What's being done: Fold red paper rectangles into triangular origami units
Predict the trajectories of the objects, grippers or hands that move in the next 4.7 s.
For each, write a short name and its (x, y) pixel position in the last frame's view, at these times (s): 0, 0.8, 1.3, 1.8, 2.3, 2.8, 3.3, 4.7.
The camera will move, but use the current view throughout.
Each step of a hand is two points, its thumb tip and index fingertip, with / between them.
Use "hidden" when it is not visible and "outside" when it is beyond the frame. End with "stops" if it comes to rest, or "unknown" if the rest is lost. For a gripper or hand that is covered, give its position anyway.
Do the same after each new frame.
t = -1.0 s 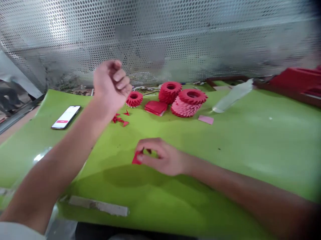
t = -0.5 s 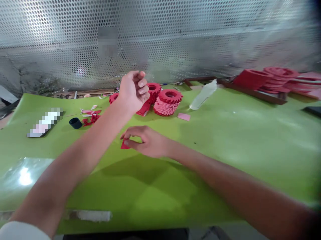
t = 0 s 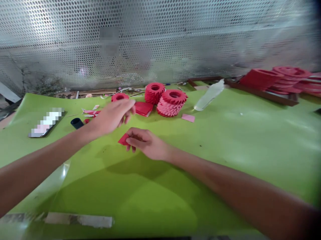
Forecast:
left hand: (134, 102)/(133, 117) (123, 140)/(117, 152) (119, 144)/(119, 146) (119, 141)/(119, 149) (118, 141)/(118, 150) (120, 143)/(117, 152) (119, 141)/(113, 152) (118, 142)/(110, 151)
right hand: (125, 139)/(124, 143) (124, 141)/(129, 148) (123, 140)/(127, 146) (128, 133)/(128, 144) (127, 134)/(128, 145) (127, 135)/(131, 147) (127, 135)/(132, 148) (123, 140)/(124, 146)

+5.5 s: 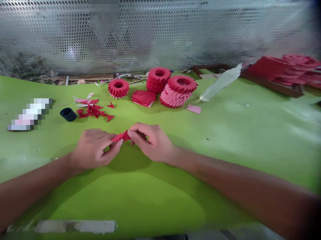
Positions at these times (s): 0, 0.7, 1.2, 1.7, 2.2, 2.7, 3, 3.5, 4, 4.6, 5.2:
left hand: (121, 139)/(116, 145) (122, 138)/(127, 136) (118, 138)/(127, 138) (120, 140)/(126, 141) (125, 135)/(122, 145) (124, 133)/(122, 142) (124, 133)/(121, 143) (123, 136)/(118, 146) stops
right hand: (127, 133)/(128, 141) (127, 129)/(134, 140) (128, 130)/(131, 140) (126, 134)/(130, 144) (126, 130)/(130, 142) (125, 135)/(126, 136) (127, 141)/(123, 140) (128, 143)/(124, 145) (129, 143)/(126, 144) (127, 141)/(126, 140) (125, 141)/(127, 140)

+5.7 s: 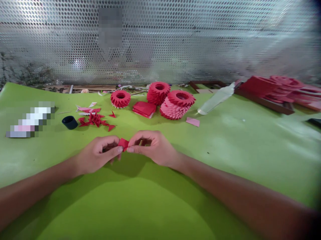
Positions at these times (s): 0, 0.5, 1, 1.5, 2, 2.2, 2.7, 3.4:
left hand: (123, 148)/(120, 156) (124, 147)/(121, 154) (123, 147)/(120, 154) (124, 146)/(120, 153) (123, 145)/(117, 154) (123, 144)/(117, 153) (123, 144)/(119, 153) (124, 147)/(122, 140)
right hand: (127, 152)/(127, 148) (129, 151)/(127, 152) (127, 152)/(127, 150) (127, 145)/(127, 139) (127, 147)/(124, 139) (126, 148)/(124, 142) (126, 145)/(126, 144) (124, 146)/(125, 145)

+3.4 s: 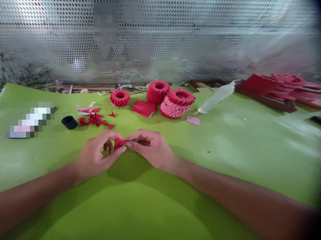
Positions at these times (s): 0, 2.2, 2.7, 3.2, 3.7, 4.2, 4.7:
red origami paper piece: (120, 143) (123, 146) (123, 146) (124, 151) (128, 153) (127, 150) (126, 145)
left hand: (123, 147)/(122, 140) (126, 148)/(125, 149) (126, 149)/(125, 150) (125, 153)/(126, 154) (125, 157)/(126, 158) (126, 154)/(126, 157) (126, 146)/(126, 149)

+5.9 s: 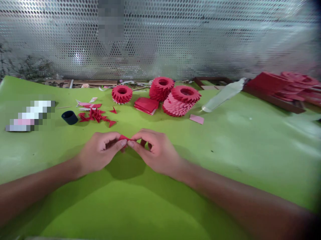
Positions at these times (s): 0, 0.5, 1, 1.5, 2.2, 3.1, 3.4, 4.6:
left hand: (127, 141)/(124, 150) (125, 138)/(121, 152) (123, 139)/(124, 142) (125, 147)/(127, 149) (126, 146)/(128, 150) (127, 143)/(125, 137) (128, 142)/(124, 149) (128, 148)/(121, 157)
right hand: (128, 142)/(129, 145) (131, 140)/(131, 146) (129, 139)/(135, 151) (127, 143)/(133, 152) (128, 142)/(130, 149) (129, 143)/(129, 148) (128, 143)/(133, 152) (129, 149)/(133, 155)

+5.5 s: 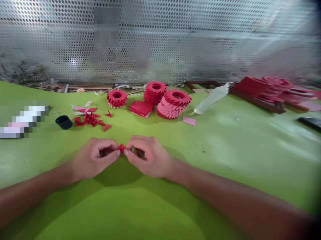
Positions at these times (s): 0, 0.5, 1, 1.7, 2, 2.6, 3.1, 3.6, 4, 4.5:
red origami paper piece: (122, 149) (122, 148) (123, 152) (123, 150) (124, 148) (124, 157) (122, 149) hidden hidden hidden
left hand: (121, 152)/(114, 162) (121, 151)/(117, 161) (121, 155)/(116, 164) (121, 149)/(118, 160) (123, 152)/(119, 160) (124, 160)/(116, 167) (123, 154)/(115, 166) (97, 113)/(107, 138) (111, 145)/(111, 157) (111, 147)/(109, 159)
right hand: (126, 151)/(130, 158) (124, 150)/(129, 157) (124, 153)/(130, 162) (122, 149)/(131, 156) (124, 148)/(133, 156) (125, 152)/(134, 160) (124, 148)/(128, 155) (128, 144)/(133, 150) (140, 122)/(139, 116) (139, 112)/(141, 113)

